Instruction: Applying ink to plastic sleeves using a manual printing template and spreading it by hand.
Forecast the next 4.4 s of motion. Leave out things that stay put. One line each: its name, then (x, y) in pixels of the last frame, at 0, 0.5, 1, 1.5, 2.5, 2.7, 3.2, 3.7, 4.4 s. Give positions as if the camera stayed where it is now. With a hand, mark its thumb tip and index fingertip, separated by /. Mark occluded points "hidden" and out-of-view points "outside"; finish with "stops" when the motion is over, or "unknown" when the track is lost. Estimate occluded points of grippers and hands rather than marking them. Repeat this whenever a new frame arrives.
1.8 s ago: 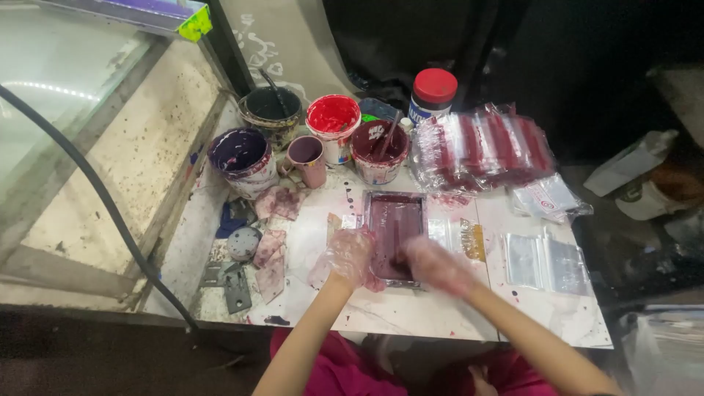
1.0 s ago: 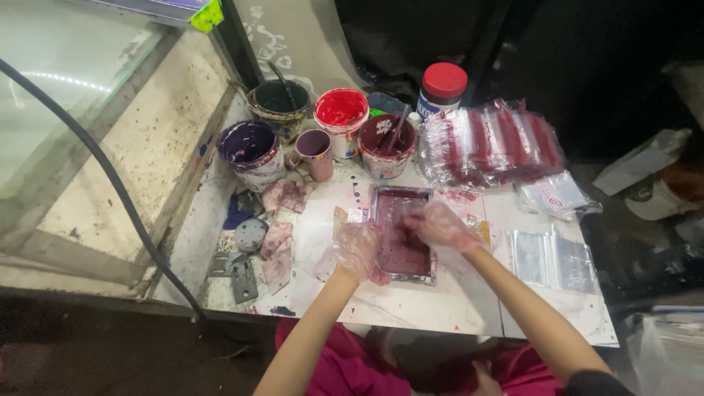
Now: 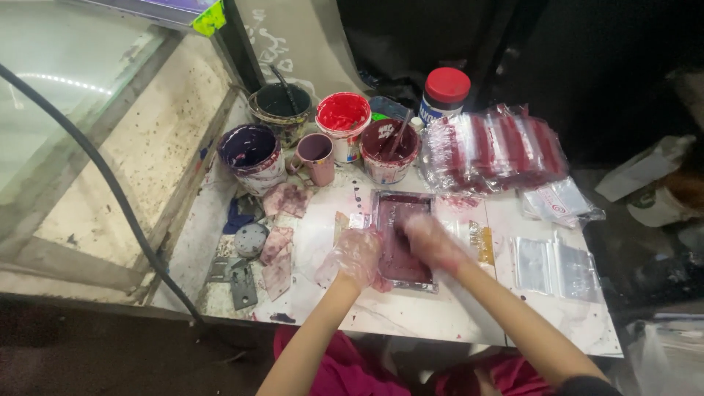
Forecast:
small orange ink-stained squeegee: (401, 225) (404, 208) (402, 270) (405, 251) (408, 270) (408, 203) (405, 273) (473, 346) (473, 346)
left hand: (392, 291)/(370, 254) (391, 289)/(372, 252) (391, 289)/(373, 251) (387, 289)/(373, 250) (386, 290)/(377, 249) (385, 288)/(377, 247) (384, 290)/(379, 249) (383, 255)/(369, 243) (362, 242)/(355, 230)
right hand: (405, 231)/(402, 239) (408, 217)/(404, 216) (406, 268)/(406, 274) (410, 257)/(411, 262) (418, 275)/(414, 285) (410, 213)/(409, 217) (413, 273)/(409, 275) (474, 230)/(450, 222) (487, 237)/(468, 225)

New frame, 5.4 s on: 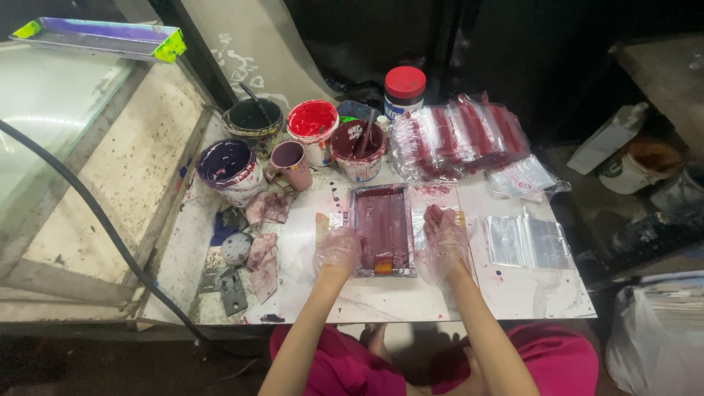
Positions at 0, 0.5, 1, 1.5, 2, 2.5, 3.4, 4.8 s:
small rectangular printing screen with maroon ink: (382, 230) (381, 230) (338, 236) (391, 237) (413, 232) (413, 228) (414, 226) (413, 223)
small orange ink-stained squeegee: (383, 265) (383, 265) (383, 265) (383, 265) (383, 265) (383, 265) (383, 265) (408, 222)
left hand: (355, 242)/(348, 234) (341, 235)/(347, 241) (306, 246)/(315, 254) (358, 249)/(352, 251) (387, 241)/(378, 248) (390, 232)/(384, 241) (367, 223)/(359, 229) (389, 258)/(393, 228)
right hand: (453, 217)/(437, 207) (448, 214)/(432, 206) (450, 215)/(433, 205) (487, 243)/(458, 236) (466, 226)/(446, 228) (449, 248)/(440, 232) (450, 241)/(445, 225) (413, 242)/(403, 251)

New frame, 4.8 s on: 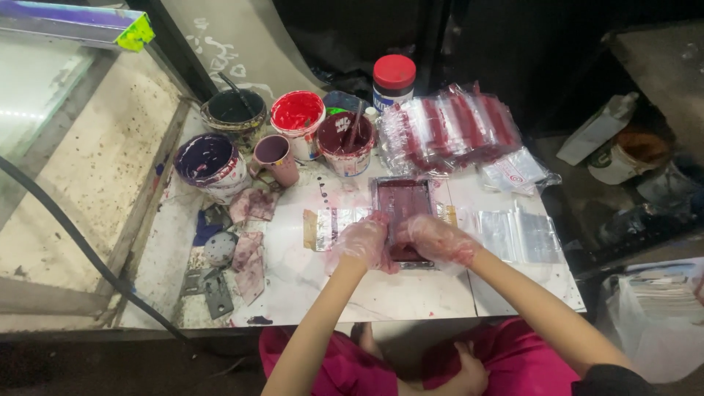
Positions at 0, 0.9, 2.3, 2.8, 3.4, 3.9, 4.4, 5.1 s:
small orange ink-stained squeegee: (400, 236) (428, 241) (402, 193) (409, 247) (405, 245) (404, 191) (402, 230) (409, 248)
left hand: (380, 258)/(384, 227) (386, 244)/(382, 243) (381, 235)/(381, 247) (379, 246)/(377, 242) (384, 245)/(379, 240) stops
right hand: (405, 240)/(394, 250) (423, 228)/(416, 235) (410, 195)/(405, 197) (420, 246)/(412, 248) (418, 241)/(411, 247) (413, 192)/(407, 197) (414, 228)/(407, 237) (416, 245)/(410, 248)

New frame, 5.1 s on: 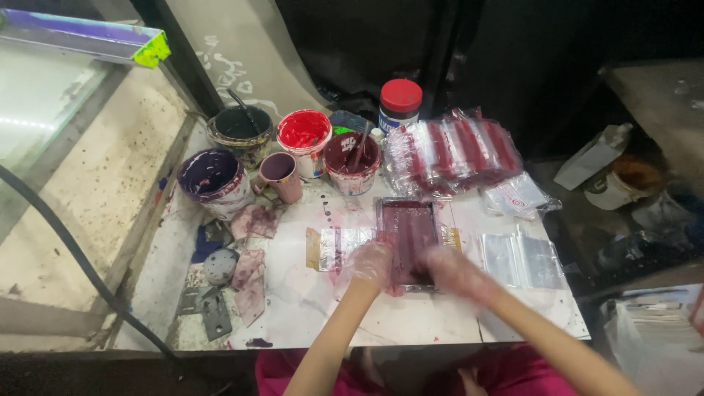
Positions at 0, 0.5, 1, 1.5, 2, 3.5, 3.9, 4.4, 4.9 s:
small orange ink-stained squeegee: (419, 271) (412, 265) (411, 218) (419, 258) (415, 275) (416, 269) (424, 226) (419, 275) (418, 228)
left hand: (386, 260)/(382, 260) (386, 263)/(384, 262) (388, 257)/(384, 258) (388, 263)/(385, 261) (385, 266)/(384, 264) (387, 263)/(386, 260) (391, 262)/(390, 268) (395, 282)/(383, 258) (391, 250)/(391, 257)
right hand: (419, 265)/(413, 268) (416, 265)/(408, 267) (410, 214)/(402, 218) (419, 253)/(412, 260) (422, 273)/(409, 267) (418, 263)/(410, 260) (420, 216)/(410, 224) (423, 273)/(411, 280) (416, 234)/(414, 239)

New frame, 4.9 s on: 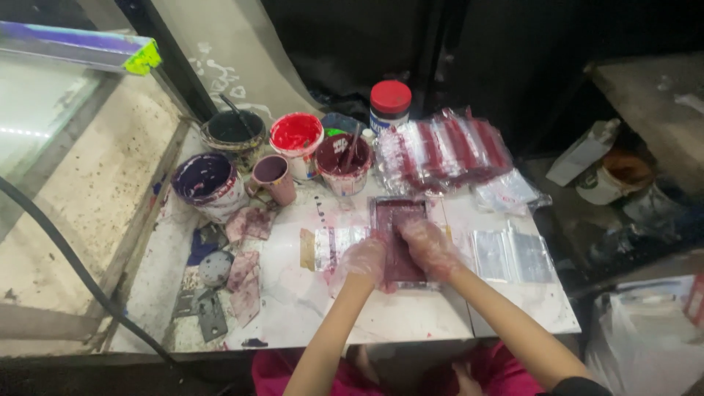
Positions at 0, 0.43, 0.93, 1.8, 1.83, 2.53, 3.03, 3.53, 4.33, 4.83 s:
small rectangular printing screen with maroon ink: (401, 243) (406, 249) (401, 248) (401, 245) (401, 245) (359, 237) (430, 247) stops
small orange ink-stained squeegee: (400, 229) (425, 312) (451, 336) (451, 336) (451, 336) (451, 336) (451, 336) (451, 336) (485, 287) (470, 264)
left hand: (380, 252)/(381, 259) (389, 269)/(385, 261) (378, 262)/(362, 263) (382, 257)/(372, 261) (382, 256)/(372, 260) (338, 259)/(329, 265) (404, 259)/(395, 263) (400, 253)/(387, 257) (398, 258)/(393, 261) (401, 255)/(399, 258)
right hand: (408, 236)/(406, 242) (406, 286)/(404, 277) (448, 257)/(435, 237) (460, 229)/(445, 223) (460, 230)/(445, 223) (500, 233)/(469, 219) (490, 240)/(475, 259) (471, 243)/(467, 259) (439, 272)/(439, 276) (435, 258)/(415, 267)

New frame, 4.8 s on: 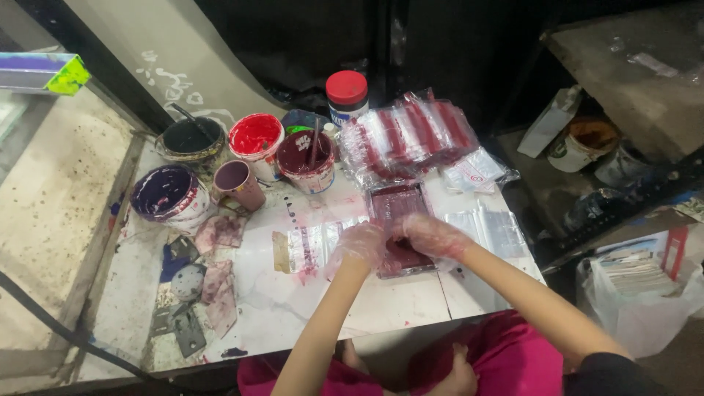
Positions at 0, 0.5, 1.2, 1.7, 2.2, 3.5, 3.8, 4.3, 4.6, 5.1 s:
small orange ink-stained squeegee: (400, 240) (429, 251) (394, 205) (404, 236) (408, 247) (393, 206) (405, 254) (390, 207) (408, 251) (407, 203)
left hand: (371, 237)/(370, 240) (373, 248)/(373, 245) (380, 235)/(375, 239) (377, 257)/(379, 245) (375, 263)/(376, 248) (371, 233)/(373, 239) (376, 242)/(369, 243) (370, 246)/(366, 245) (372, 250)/(368, 247) (377, 240)/(375, 237)
right hand: (405, 236)/(387, 247) (444, 239)/(429, 238) (400, 203)/(400, 205) (414, 233)/(409, 231) (427, 247)/(411, 242) (402, 209)/(395, 210) (418, 252)/(407, 253) (396, 212)/(383, 217) (418, 255)/(408, 260) (411, 211)/(407, 214)

